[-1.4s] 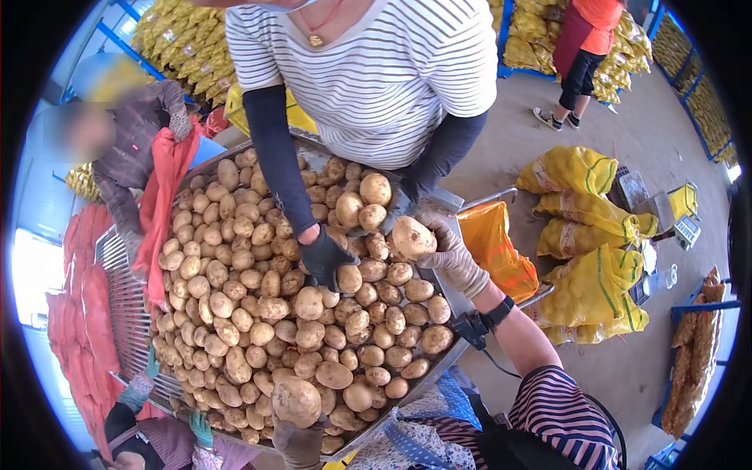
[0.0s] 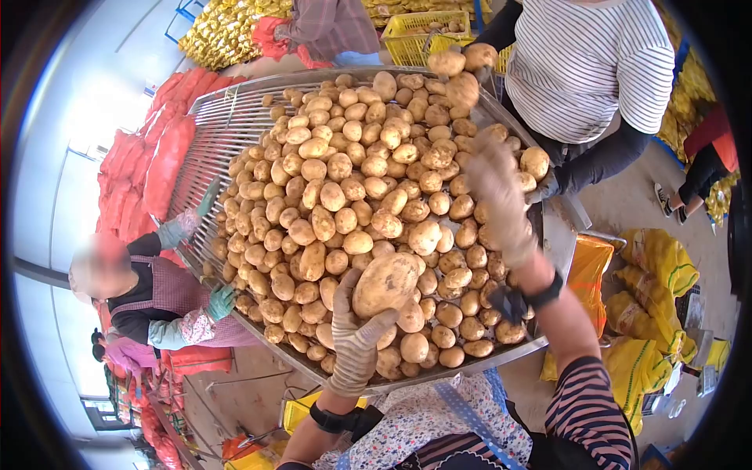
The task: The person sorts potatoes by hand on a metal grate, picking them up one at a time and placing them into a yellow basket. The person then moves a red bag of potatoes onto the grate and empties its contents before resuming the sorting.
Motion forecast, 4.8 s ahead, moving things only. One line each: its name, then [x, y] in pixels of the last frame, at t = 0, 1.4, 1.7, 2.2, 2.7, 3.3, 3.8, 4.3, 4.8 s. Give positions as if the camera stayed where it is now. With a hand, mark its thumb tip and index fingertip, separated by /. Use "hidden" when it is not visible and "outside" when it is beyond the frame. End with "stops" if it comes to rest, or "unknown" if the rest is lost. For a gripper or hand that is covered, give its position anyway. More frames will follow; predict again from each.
large oblong potato: [387, 283] [301, 428] [287, 444] hidden hidden hidden hidden hidden hidden
round potato: hidden hidden hidden [384, 360] [364, 376] [335, 420] hidden hidden hidden
oval yellowish potato: hidden hidden hidden hidden hidden hidden [316, 304] [313, 335] [312, 320]
left hand: [395, 313]/[364, 269] [318, 427]/[299, 416] [284, 438]/[289, 434] [301, 393]/[306, 383] [332, 374]/[344, 361] [295, 414]/[304, 394] [283, 415]/[285, 410] [276, 343]/[299, 328] [281, 342]/[285, 322]
right hand: [460, 178]/[473, 143] [288, 416]/[290, 403] [324, 416]/[324, 405] [407, 365]/[397, 335] [329, 355]/[329, 341] [308, 358]/[293, 340] [313, 316]/[314, 291] [284, 349]/[292, 327] [285, 334]/[292, 326]

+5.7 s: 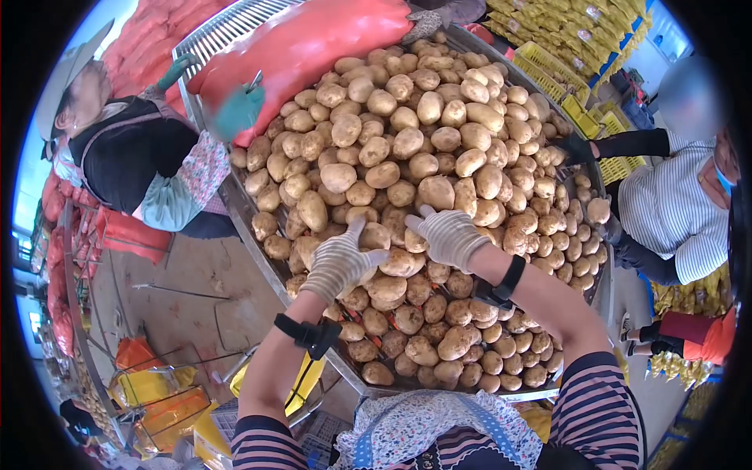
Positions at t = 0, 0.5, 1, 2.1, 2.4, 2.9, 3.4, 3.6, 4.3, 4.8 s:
long potato: [416, 235] [457, 276] [369, 352] [335, 334] [358, 335] [302, 385] [280, 388] hidden hidden hidden
oval potato: [458, 275] [479, 318] [407, 378] hidden hidden hidden hidden hidden hidden hidden
round pinkish potato: [362, 219] [333, 282] [305, 345] hidden hidden hidden hidden hidden hidden hidden
oval potato: [374, 237] [376, 249] [310, 390] hidden hidden hidden hidden hidden hidden hidden
oblong potato: hidden hidden hidden hidden [399, 230] [294, 343] [290, 377] hidden hidden hidden
round potato: hidden hidden hidden hidden hidden hidden hidden hidden [360, 308] [293, 396]
long potato: hidden hidden hidden hidden hidden hidden hidden hidden [377, 219] [273, 379]
left hand: [381, 258]/[357, 219] [383, 270]/[369, 226] [282, 369]/[304, 350] [306, 308]/[329, 304] [331, 302]/[357, 288] [266, 369]/[300, 351] [257, 393]/[276, 389] [260, 385]/[268, 383] [359, 315]/[354, 291] [257, 384]/[282, 368]
right hand: [431, 245]/[414, 218] [489, 273]/[445, 279] [380, 361]/[364, 358] [367, 274]/[358, 251] [412, 255]/[392, 225] [309, 230]/[293, 205] [257, 376]/[248, 359] [302, 295]/[305, 275] [360, 199]/[359, 198] [383, 305]/[395, 276]

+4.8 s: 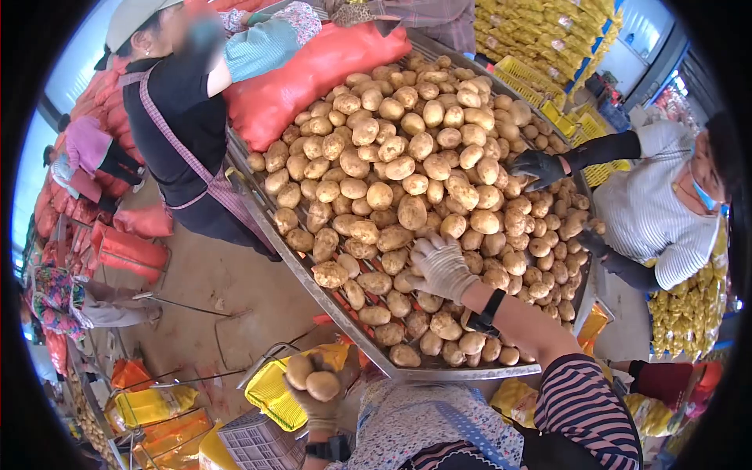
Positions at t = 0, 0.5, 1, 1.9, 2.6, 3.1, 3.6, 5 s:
large oval potato: hidden hidden [378, 326] [295, 404] hidden hidden hidden hidden
small oval potato: hidden hidden hidden hidden hidden [458, 223] [440, 237] hidden
left hand: [283, 376]/[308, 357] [290, 377]/[298, 372] [343, 314]/[369, 301] [279, 403]/[291, 388] [330, 334]/[326, 328] [462, 229]/[449, 210] [440, 239]/[436, 226] [325, 372]/[333, 359]
right hand: [410, 280]/[417, 253] [394, 219]/[421, 196] [388, 251]/[395, 223] outside [535, 412]/[545, 388] [514, 228]/[513, 213] [492, 192]/[495, 171] [431, 308]/[432, 284]

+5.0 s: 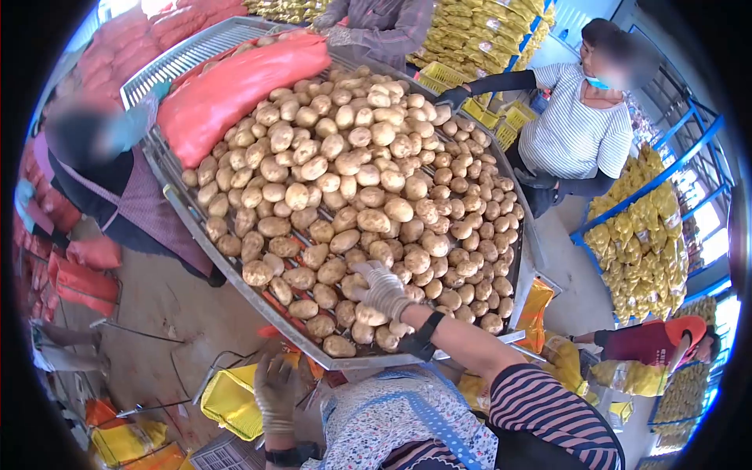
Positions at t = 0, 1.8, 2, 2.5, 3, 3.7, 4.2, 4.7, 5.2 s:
oval potato: hidden [279, 409] [255, 408] hidden hidden hidden hidden hidden hidden
oval potato: hidden hidden hidden hidden [394, 314] [323, 302] [310, 321] [297, 339] [247, 411]
large oblong potato: hidden hidden hidden hidden hidden [357, 271] [371, 312] [358, 300] hidden
left hand: [261, 366]/[269, 355] [280, 412]/[254, 404] [236, 414]/[250, 407] [368, 309]/[370, 304] [392, 301]/[387, 290] [305, 279]/[308, 276] [243, 289]/[248, 286] [277, 308]/[273, 294] [225, 403]/[235, 397]
right hand: [352, 291]/[350, 269] [252, 392]/[256, 400] [258, 390]/[256, 371] [428, 260]/[425, 244] [390, 204]/[387, 181] [394, 211]/[404, 177] [376, 326]/[364, 302] [358, 317]/[362, 289] [370, 347]/[368, 327]

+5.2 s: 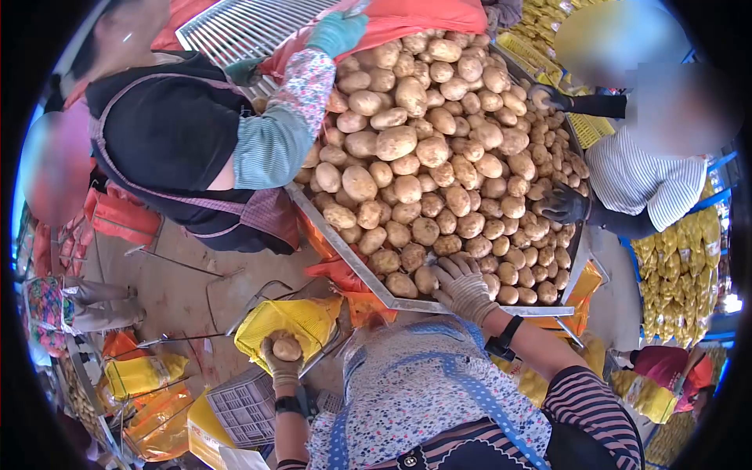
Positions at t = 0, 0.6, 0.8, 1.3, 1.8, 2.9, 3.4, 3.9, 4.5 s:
round potato: hidden hidden hidden hidden [420, 266] [290, 336] hidden hidden hidden
large oblong potato: hidden hidden hidden hidden hidden hidden [394, 146] [390, 234] [353, 347]
left hand: [264, 337]/[276, 332] [328, 274]/[318, 264] [384, 265]/[376, 251] [457, 260]/[455, 253] [415, 240]/[412, 234] [267, 347]/[288, 346] [341, 187]/[333, 183] [374, 214]/[370, 202] [313, 308]/[345, 294]
right hand: [438, 290]/[440, 268] [497, 280]/[499, 263] [526, 266]/[527, 251] [515, 281]/[505, 267] [427, 219]/[426, 210] [298, 248]/[300, 236] [389, 163]/[391, 134] [399, 106]/[414, 82] [315, 245]/[312, 244]

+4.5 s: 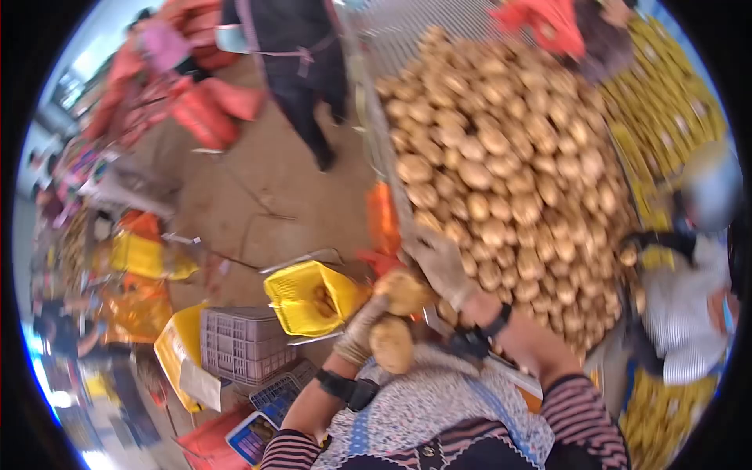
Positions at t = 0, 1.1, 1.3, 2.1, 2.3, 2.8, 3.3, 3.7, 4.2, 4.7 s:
large oblong potato: [391, 343] [323, 339] [325, 342] hidden hidden hidden hidden hidden hidden hidden
large dirt-speckled potato: [401, 291] [353, 294] [354, 302] [375, 293] [394, 300] [391, 298] [308, 297] hidden hidden hidden
round rough potato: hidden hidden hidden hidden hidden hidden hidden [535, 203] [556, 257] [485, 299]
left hand: [378, 293]/[406, 294] [322, 303]/[360, 298] [325, 295]/[355, 290] [365, 320]/[374, 255] [383, 334]/[382, 249] [367, 313]/[391, 265] [298, 290]/[314, 290] [451, 241]/[458, 233] [540, 240]/[551, 250] [481, 265]/[498, 280]
right hand: [409, 241]/[403, 238] [355, 288]/[368, 272] [351, 309]/[360, 287] [388, 281]/[386, 261] [405, 267]/[399, 261] [422, 277]/[408, 262] [487, 259]/[497, 241] [525, 211]/[536, 187] [561, 256]/[566, 242] [519, 232]/[521, 225]

